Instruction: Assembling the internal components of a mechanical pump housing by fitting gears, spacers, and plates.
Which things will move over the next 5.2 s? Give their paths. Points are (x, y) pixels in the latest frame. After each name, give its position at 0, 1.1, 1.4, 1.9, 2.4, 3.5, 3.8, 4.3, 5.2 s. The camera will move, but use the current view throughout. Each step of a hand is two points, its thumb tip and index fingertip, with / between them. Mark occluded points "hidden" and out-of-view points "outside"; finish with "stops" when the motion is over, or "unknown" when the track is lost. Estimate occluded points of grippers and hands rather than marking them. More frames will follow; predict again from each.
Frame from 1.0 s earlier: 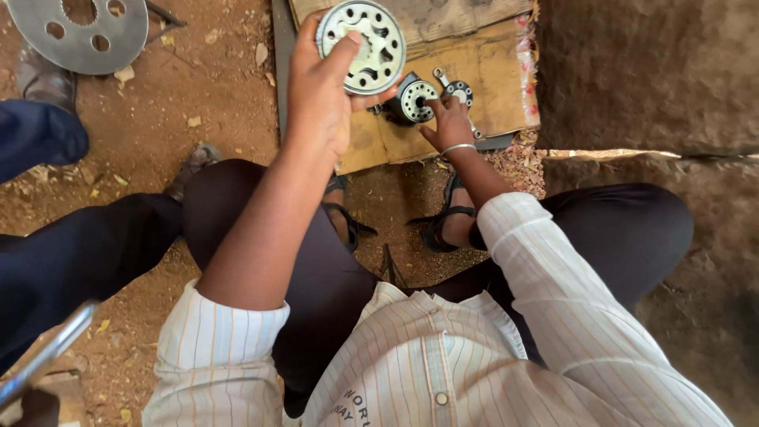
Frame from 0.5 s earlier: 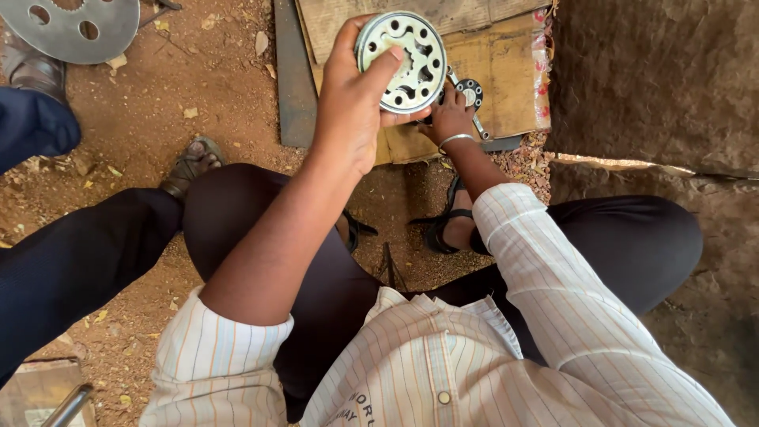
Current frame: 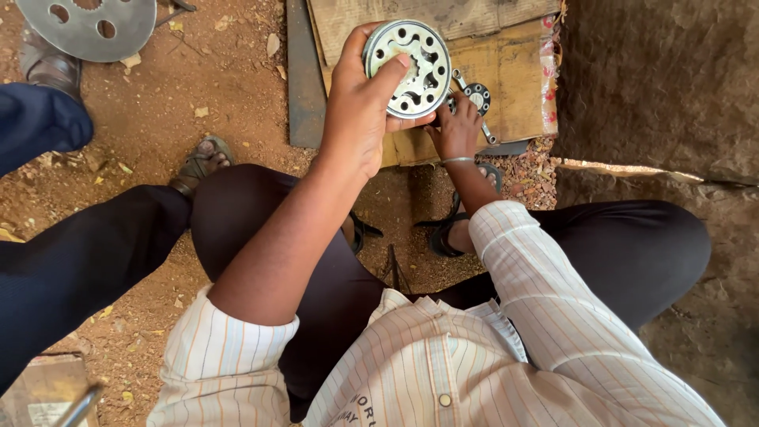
round steel gerotor gear set: (407, 69) (418, 74) (415, 76) (418, 79) (384, 90) (353, 85) (348, 89) stops
dark metal pump housing: (430, 106) (430, 106) (430, 106) (430, 106) (430, 106) (430, 106) (430, 106) (430, 106) (427, 126)
left hand: (405, 58)/(395, 32) (413, 65)/(403, 34) (414, 67)/(403, 36) (414, 71)/(405, 40) (387, 85)/(374, 50) (368, 100)/(358, 73) (368, 98)/(338, 68) (338, 78)/(315, 67) (406, 105)/(380, 83)
right hand: (429, 131)/(441, 104) (441, 102)/(452, 86) (436, 92)/(448, 72) (434, 81)/(441, 74) (419, 135)/(434, 112) (412, 146)/(427, 128) (411, 148)/(427, 131) (408, 151)/(426, 135) (416, 131)/(440, 119)

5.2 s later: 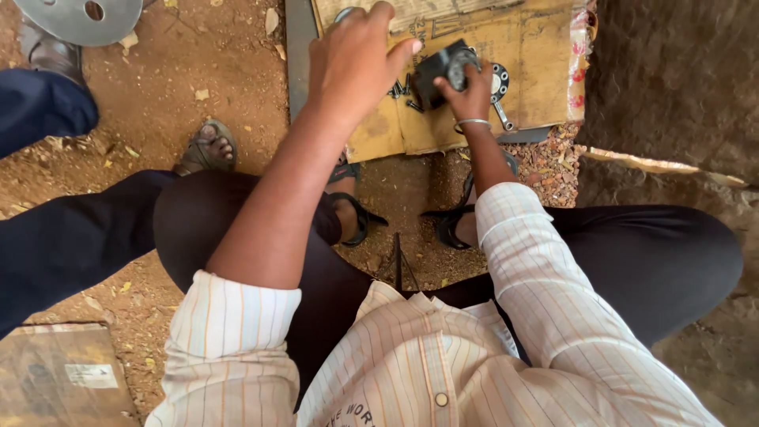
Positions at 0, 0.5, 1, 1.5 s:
dark metal pump housing: (445, 74) (449, 76) (463, 110) (523, 158)
left hand: (417, 45)/(389, 18) (421, 62)/(397, 40) (450, 109)/(444, 25) (480, 123)/(493, 39)
right hand: (435, 81)/(463, 67) (488, 62)/(464, 58) (523, 64)/(477, 48) (605, 72)/(538, 50)

